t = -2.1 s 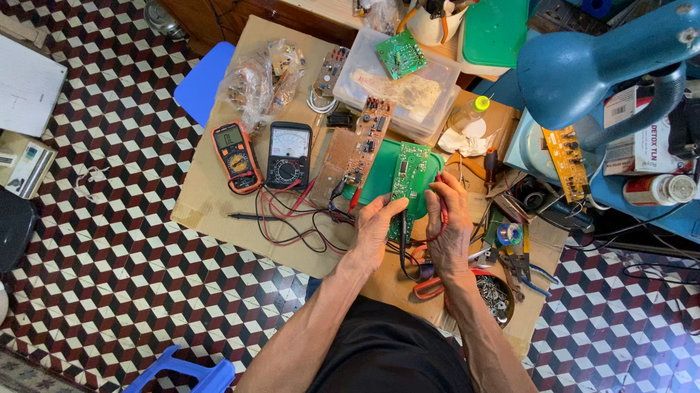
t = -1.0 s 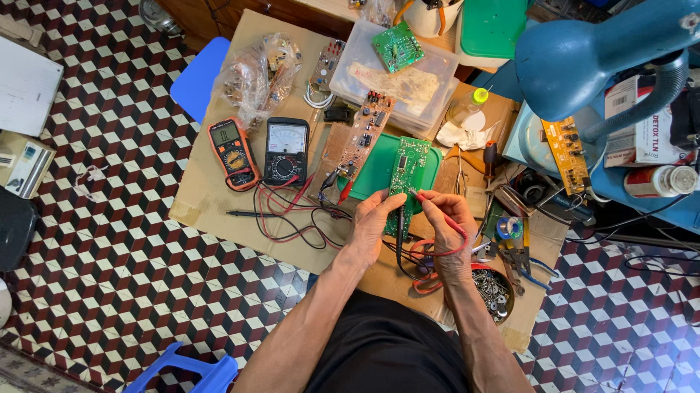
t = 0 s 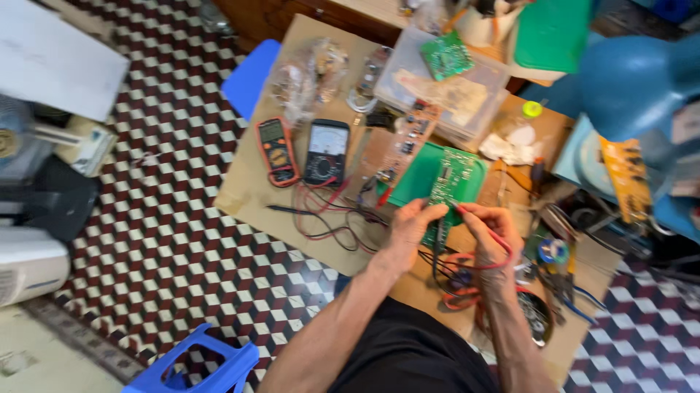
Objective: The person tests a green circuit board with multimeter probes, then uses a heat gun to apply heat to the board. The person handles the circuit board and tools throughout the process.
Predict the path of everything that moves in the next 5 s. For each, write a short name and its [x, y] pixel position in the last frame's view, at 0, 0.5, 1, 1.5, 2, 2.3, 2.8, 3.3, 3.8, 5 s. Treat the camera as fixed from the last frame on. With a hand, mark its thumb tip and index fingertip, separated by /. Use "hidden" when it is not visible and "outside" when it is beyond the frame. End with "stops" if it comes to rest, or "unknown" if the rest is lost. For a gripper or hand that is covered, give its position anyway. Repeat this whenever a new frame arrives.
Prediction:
red multimeter probe: [477, 223] [485, 225] [485, 223] [485, 224] [480, 221] [480, 222] [460, 240] [450, 241] stops
right hand: [469, 216]/[474, 214] [476, 220]/[483, 216] [477, 218]/[484, 216] [477, 218]/[484, 216] [473, 216]/[480, 213] [470, 215]/[477, 213] [443, 232]/[454, 221] stops

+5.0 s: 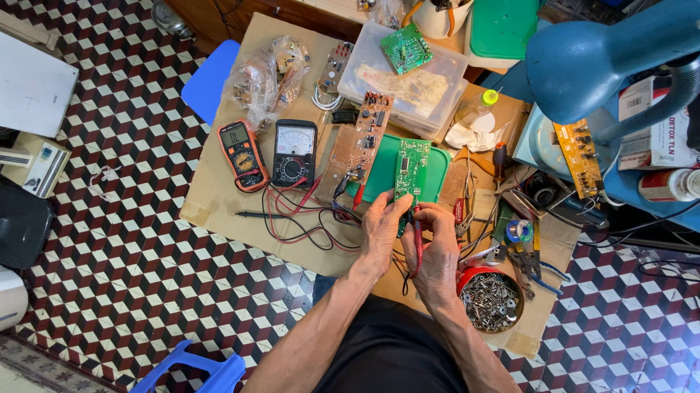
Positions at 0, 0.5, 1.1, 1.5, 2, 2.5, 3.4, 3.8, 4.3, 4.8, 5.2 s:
red multimeter probe: [418, 234] [418, 234] [417, 237] [416, 238] [416, 237] [416, 236] [439, 214] stops
right hand: [407, 226]/[422, 214] [406, 226]/[421, 214] [407, 228]/[421, 217] [408, 230]/[421, 220] [408, 230]/[419, 220] [407, 228]/[420, 217] [427, 209]/[434, 202] [425, 210]/[431, 202] [429, 210]/[434, 203] stops

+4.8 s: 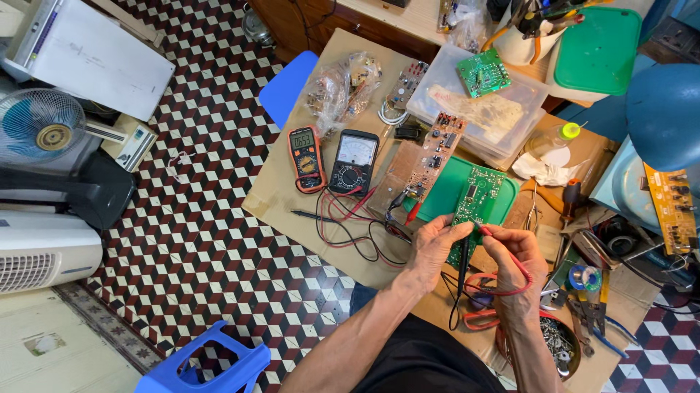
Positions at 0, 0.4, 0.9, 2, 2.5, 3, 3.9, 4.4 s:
red multimeter probe: [502, 246] [501, 246] [501, 245] hidden [499, 246] [498, 246] [495, 245] [483, 276]

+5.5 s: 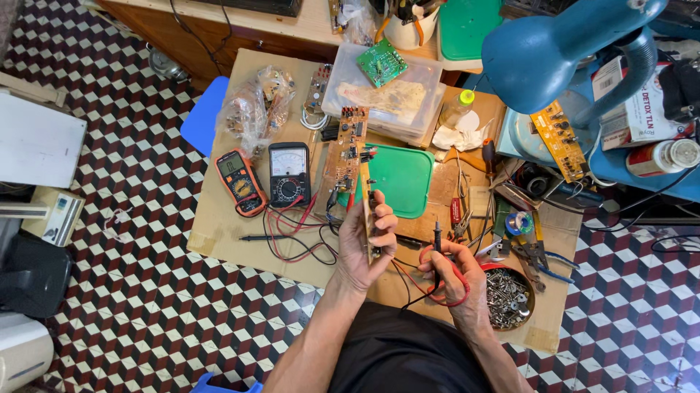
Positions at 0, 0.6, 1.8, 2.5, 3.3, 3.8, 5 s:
long green circuit board: [367, 204] [364, 199] [401, 198] stops
red multimeter probe: [445, 258] [441, 257] [441, 253] [428, 240] [432, 241] stops
black multimeter probe: [409, 240] [409, 240] [422, 226] [411, 221] stops
left hand: [359, 201]/[378, 195] [357, 200]/[380, 195] [398, 199]/[399, 189] [398, 201]/[402, 193] [397, 202]/[400, 195] [398, 202]/[402, 193] [403, 204]/[402, 196]
right hand: [437, 255]/[434, 248] [432, 256]/[428, 247] [423, 244]/[427, 228] [414, 233]/[414, 219] stops

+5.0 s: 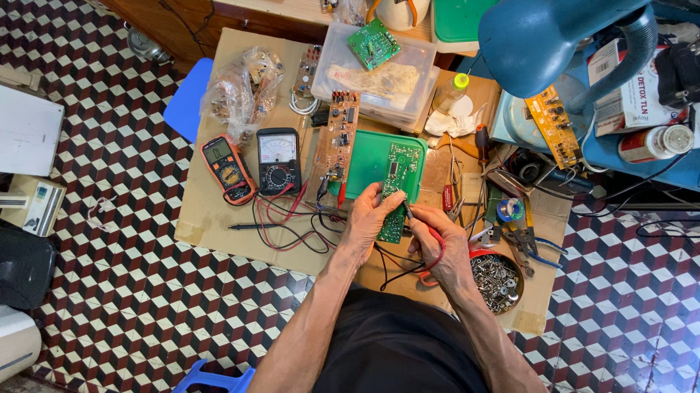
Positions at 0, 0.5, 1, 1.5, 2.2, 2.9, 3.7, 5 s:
red multimeter probe: [433, 234] [432, 234] [432, 236] [431, 236] [430, 236] [438, 215] stops
black multimeter probe: [409, 213] [408, 214] [409, 215] [408, 216] [407, 216] [409, 226] [407, 227] [416, 230]
right hand: [413, 223]/[408, 211] [412, 225]/[407, 211] [411, 226]/[406, 212] [411, 226]/[406, 211] [410, 227]/[406, 212] [419, 205]/[423, 190] [408, 207]/[408, 199] [418, 208]/[415, 200]

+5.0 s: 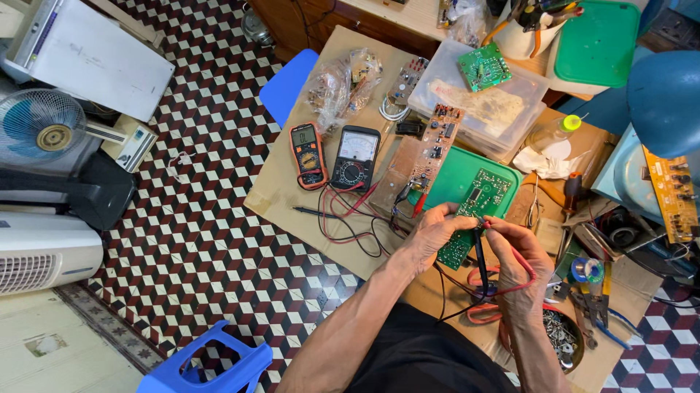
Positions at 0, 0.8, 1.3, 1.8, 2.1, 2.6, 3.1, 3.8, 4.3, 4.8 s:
red multimeter probe: [510, 247] [507, 253] [491, 241] [491, 241] [490, 241] [498, 247] [500, 248] [495, 246] [496, 249] [490, 267]
right hand: [494, 234]/[493, 224] [489, 238]/[486, 225] [480, 238]/[484, 230] [478, 238]/[481, 230] [477, 236]/[481, 229] [485, 238]/[487, 232] [488, 237]/[491, 231] [483, 238]/[486, 233] [484, 237]/[489, 234] [471, 262]/[478, 250]

